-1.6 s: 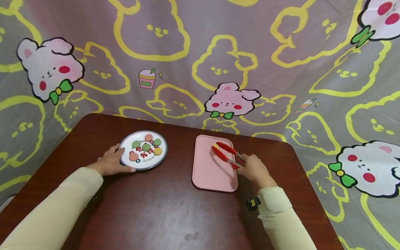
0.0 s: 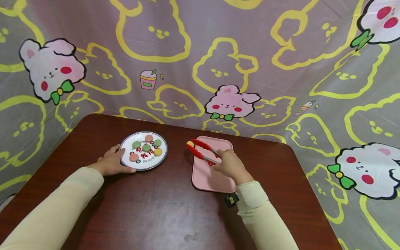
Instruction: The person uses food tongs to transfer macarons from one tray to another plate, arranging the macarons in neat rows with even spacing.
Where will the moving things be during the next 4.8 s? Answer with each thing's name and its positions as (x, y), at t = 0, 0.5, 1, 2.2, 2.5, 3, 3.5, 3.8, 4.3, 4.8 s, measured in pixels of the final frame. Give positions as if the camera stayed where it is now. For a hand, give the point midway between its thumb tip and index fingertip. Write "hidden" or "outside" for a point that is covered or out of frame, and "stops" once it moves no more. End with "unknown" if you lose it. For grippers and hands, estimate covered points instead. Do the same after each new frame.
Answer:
red-tipped metal tongs: (206, 151) (200, 151) (194, 151) (182, 152) (179, 153) (174, 155) (171, 157) (169, 158) (167, 159) (165, 160)
yellow macaron: (190, 144) (184, 144) (179, 144) (167, 146) (164, 148) (158, 150) (155, 153) (153, 154) (151, 156) (149, 157)
right hand: (215, 163) (209, 162) (205, 162) (195, 162) (193, 163) (188, 164) (185, 165) (183, 166) (180, 166) (179, 167)

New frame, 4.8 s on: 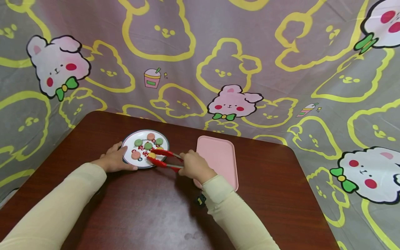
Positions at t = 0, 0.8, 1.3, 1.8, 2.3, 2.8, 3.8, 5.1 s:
red-tipped metal tongs: (167, 158) (165, 159) (164, 159) (164, 158) (164, 158) (163, 158) (170, 153) (192, 148)
right hand: (180, 166) (178, 165) (177, 165) (177, 165) (177, 165) (175, 164) (184, 158) (204, 159)

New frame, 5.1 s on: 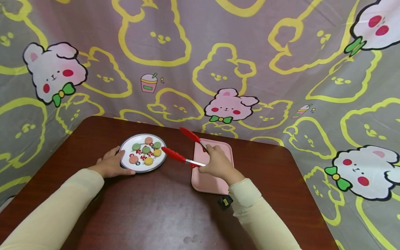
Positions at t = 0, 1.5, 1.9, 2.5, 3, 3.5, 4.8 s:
red-tipped metal tongs: (190, 151) (227, 153) (235, 155) (246, 156) (253, 158) (258, 161) (267, 165)
right hand: (202, 161) (234, 166) (240, 168) (250, 170) (257, 173) (262, 175) (270, 180)

